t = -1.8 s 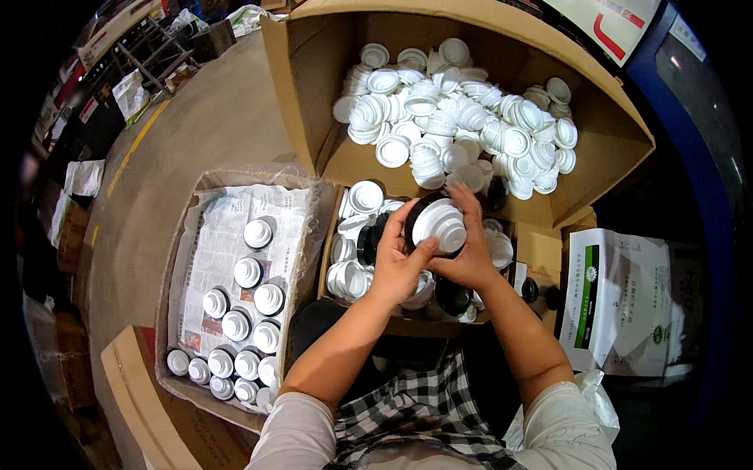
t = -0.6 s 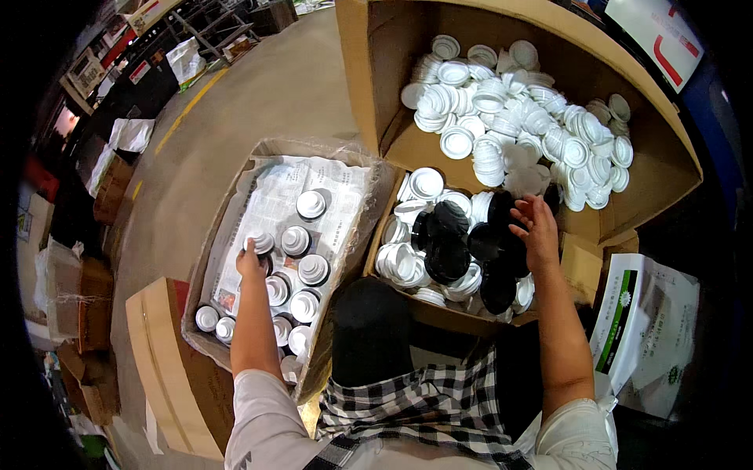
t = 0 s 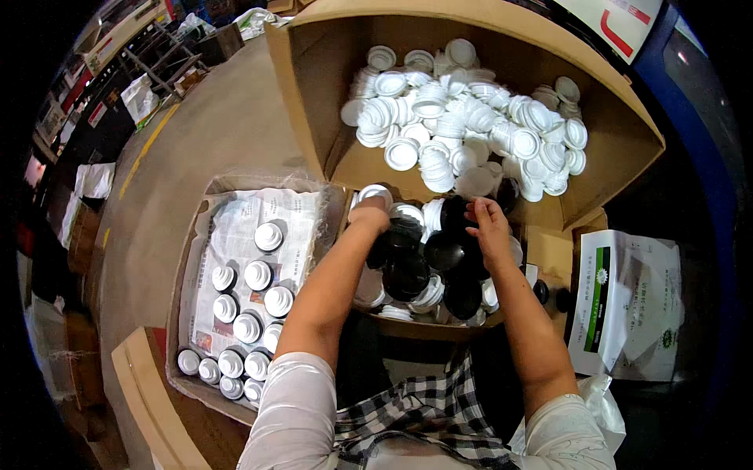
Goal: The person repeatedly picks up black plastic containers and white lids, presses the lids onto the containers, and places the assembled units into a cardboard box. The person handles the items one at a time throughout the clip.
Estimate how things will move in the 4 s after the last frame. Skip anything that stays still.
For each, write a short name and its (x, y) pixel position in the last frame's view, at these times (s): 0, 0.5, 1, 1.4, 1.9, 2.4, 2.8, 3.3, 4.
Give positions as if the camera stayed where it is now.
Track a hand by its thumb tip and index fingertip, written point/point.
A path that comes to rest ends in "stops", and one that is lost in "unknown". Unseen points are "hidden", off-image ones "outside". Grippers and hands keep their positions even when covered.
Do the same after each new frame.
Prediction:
white plastic lid: (374, 195) (460, 211) (526, 225) (523, 222) (503, 233) (456, 243) (450, 242) (449, 240) (455, 248)
black plastic container: (406, 275) (406, 275) (406, 275) (404, 274) (436, 246) (429, 235) (430, 234) (429, 233) (440, 241)
left hand: (382, 218)/(379, 209) (433, 209)/(431, 209) (457, 292)/(440, 282) (453, 295)/(440, 283) (406, 231)/(427, 225) (409, 235)/(424, 213) (413, 237)/(426, 214) (415, 238)/(427, 216) (455, 259)/(438, 225)
right hand: (478, 199)/(471, 203) (461, 210)/(473, 183) (539, 195)/(508, 193) (538, 194)/(506, 192) (504, 240)/(494, 193) (450, 269)/(457, 223) (442, 268)/(459, 218) (439, 268)/(459, 218) (475, 206)/(452, 215)

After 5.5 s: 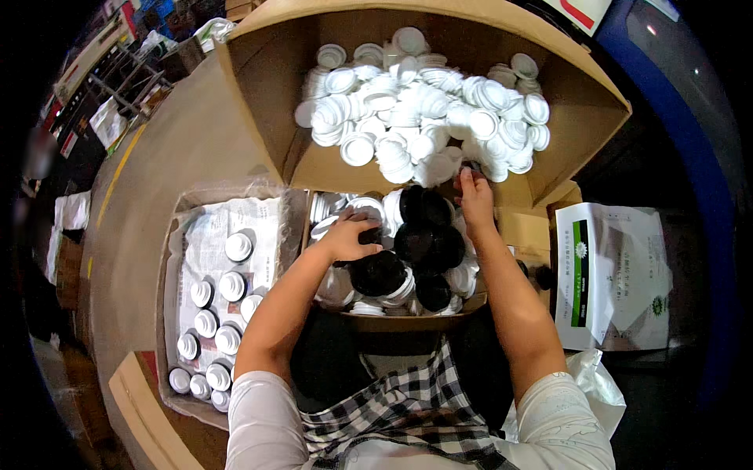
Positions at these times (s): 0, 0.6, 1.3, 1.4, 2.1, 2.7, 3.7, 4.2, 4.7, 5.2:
black plastic container: (369, 237) (372, 198) (360, 211) (363, 214) (377, 221) (381, 228) (403, 233) (396, 211) (399, 218) (403, 212)
white plastic lid: hidden hidden (392, 196) (392, 200) (363, 223) (384, 225) (408, 237) (403, 223) (409, 230) (416, 221)
left hand: (374, 251)/(377, 222) (331, 193)/(375, 180) (333, 208)/(369, 192) (335, 210)/(372, 193) (353, 212)/(393, 205) (372, 218)/(403, 218) (423, 248)/(408, 218) (418, 232)/(393, 198) (410, 233)/(401, 200) (409, 235)/(405, 206)
right hand: (464, 170)/(461, 173) (499, 114)/(505, 101) (452, 176)/(438, 166) (449, 177)/(435, 170) (427, 255)/(426, 198) (419, 258)/(412, 208) (440, 191)/(417, 212) (459, 194)/(416, 199) (444, 188)/(427, 197) (458, 187)/(438, 190)

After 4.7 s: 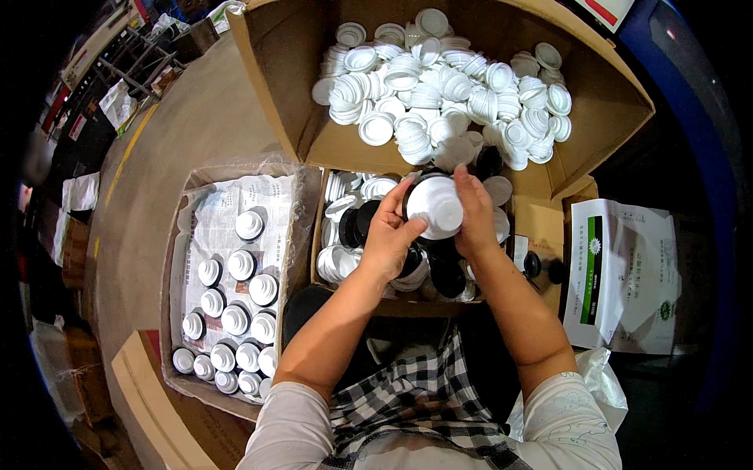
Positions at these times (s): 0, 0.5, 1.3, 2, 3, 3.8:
black plastic container: (421, 195) (426, 190) (219, 241) stops
white plastic lid: (435, 207) (442, 198) (212, 239) stops
black plastic container: hidden hidden hidden (332, 198) (409, 193) (398, 189)
white plastic lid: (498, 190) (498, 190) (498, 190) (498, 190) (462, 189) (433, 189)
left hand: (428, 214)/(418, 181) (426, 217)/(422, 187) (213, 248)/(221, 250) (325, 202)/(318, 196) (373, 191)/(407, 176) (370, 190)/(405, 173)
right hand: (463, 169)/(445, 179) (477, 170)/(456, 172) (486, 165)/(472, 168) (513, 186)/(519, 184) (488, 159)/(446, 179) (425, 218)/(455, 172)

